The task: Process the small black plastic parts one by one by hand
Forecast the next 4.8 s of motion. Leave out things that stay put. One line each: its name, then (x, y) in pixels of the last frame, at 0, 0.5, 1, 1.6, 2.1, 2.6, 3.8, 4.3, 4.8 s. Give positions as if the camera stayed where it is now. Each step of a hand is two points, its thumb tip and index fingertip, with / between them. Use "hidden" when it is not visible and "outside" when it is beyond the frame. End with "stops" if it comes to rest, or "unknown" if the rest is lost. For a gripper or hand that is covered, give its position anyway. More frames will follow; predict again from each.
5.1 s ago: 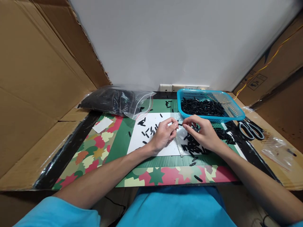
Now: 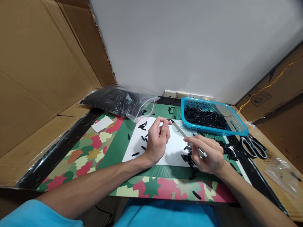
slim white hand tool: (184, 135) (183, 135) (183, 136) (183, 136) (195, 130) (189, 126) (176, 155) stops
small black plastic part: hidden hidden hidden hidden hidden hidden (177, 139) (187, 134) (185, 133)
left hand: (168, 121)/(170, 126) (169, 121)/(170, 127) (169, 121)/(170, 127) (169, 121)/(169, 127) (173, 122)/(173, 128) (186, 140)/(188, 142) (180, 134)/(183, 128) (188, 132)/(180, 141) (186, 131)/(177, 140)
right hand: (193, 147)/(184, 143) (192, 149)/(183, 144) (192, 149)/(183, 144) (192, 149)/(184, 145) (201, 143)/(192, 137) (194, 136)/(187, 133) (180, 142)/(179, 140) (190, 136)/(189, 136) (189, 137)/(186, 127)

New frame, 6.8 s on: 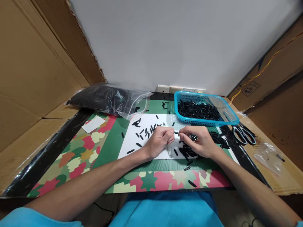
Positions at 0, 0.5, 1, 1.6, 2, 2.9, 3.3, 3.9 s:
left hand: (178, 128)/(167, 142) (174, 123)/(176, 133) (170, 120)/(180, 119) (178, 125)/(176, 133) (177, 125)/(174, 134) (155, 110)/(158, 114) (141, 106)/(145, 103) unknown
right hand: (180, 134)/(180, 139) (190, 125)/(188, 128) (176, 133)/(173, 132) (182, 129)/(182, 128) (180, 130)/(179, 126) (191, 119)/(188, 119) (180, 135)/(176, 138) (175, 137)/(174, 142)

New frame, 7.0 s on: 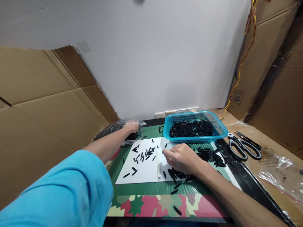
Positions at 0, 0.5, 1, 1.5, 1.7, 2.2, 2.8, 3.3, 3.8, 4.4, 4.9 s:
handful of black plastic parts: hidden hidden (133, 133) (124, 139) (126, 141) (145, 162) stops
right hand: (168, 154)/(168, 158) (169, 155)/(170, 160) (165, 156)/(164, 160) (146, 146)/(145, 147) (146, 143)/(145, 146) (159, 145)/(162, 145) (158, 151)/(160, 150) (159, 148)/(161, 151) (159, 148)/(161, 153) (159, 148)/(161, 153) (160, 146)/(161, 150)

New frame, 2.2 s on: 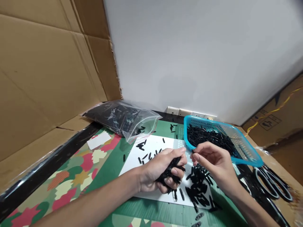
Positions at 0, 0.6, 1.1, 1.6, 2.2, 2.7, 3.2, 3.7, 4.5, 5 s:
handful of black plastic parts: (170, 173) (171, 175) (169, 174) (170, 176) (169, 174) (168, 173) (164, 159) (164, 161) (179, 182) (177, 171)
small black plastic part: (193, 152) (189, 158) (188, 156) (188, 157) (187, 157) (188, 155) hidden hidden hidden hidden
small black plastic part: hidden hidden hidden hidden hidden hidden hidden (189, 165) (194, 164) (191, 155)
left hand: (187, 145)/(177, 164) (188, 152)/(176, 166) (188, 150)/(175, 166) (187, 151)/(174, 167) (186, 152)/(174, 167) (184, 149)/(173, 166) (173, 138)/(167, 150) (177, 138)/(169, 151) (196, 157)/(183, 172) (191, 150)/(182, 164)
right hand: (193, 154)/(194, 154) (192, 163)/(192, 161) (192, 158)/(190, 161) (192, 159)/(190, 164) (192, 158)/(188, 163) (194, 156)/(191, 160) (187, 167)/(187, 163) (189, 166)/(186, 167) (195, 168)/(198, 168) (196, 162)/(197, 164)

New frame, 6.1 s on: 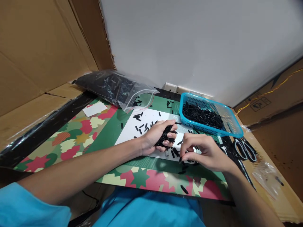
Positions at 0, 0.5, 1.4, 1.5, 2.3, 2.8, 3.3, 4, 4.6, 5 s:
handful of black plastic parts: (164, 137) (168, 148) (167, 141) (167, 141) (166, 140) (166, 139) (167, 139) (167, 139) (167, 141) (168, 142)
left hand: (178, 120)/(171, 130) (184, 131)/(176, 142) (181, 126)/(173, 134) (181, 125)/(173, 135) (182, 125)/(172, 135) (181, 124)/(171, 133) (181, 124)/(172, 133) (181, 125)/(172, 134) (184, 125)/(172, 135) (185, 127)/(173, 137)
right hand: (178, 156)/(181, 159) (177, 141)/(174, 143) (183, 130)/(182, 130) (183, 130)/(182, 131) (185, 128)/(184, 132) (185, 129)/(183, 129) (186, 128)/(183, 131) (185, 129)/(184, 130) stops

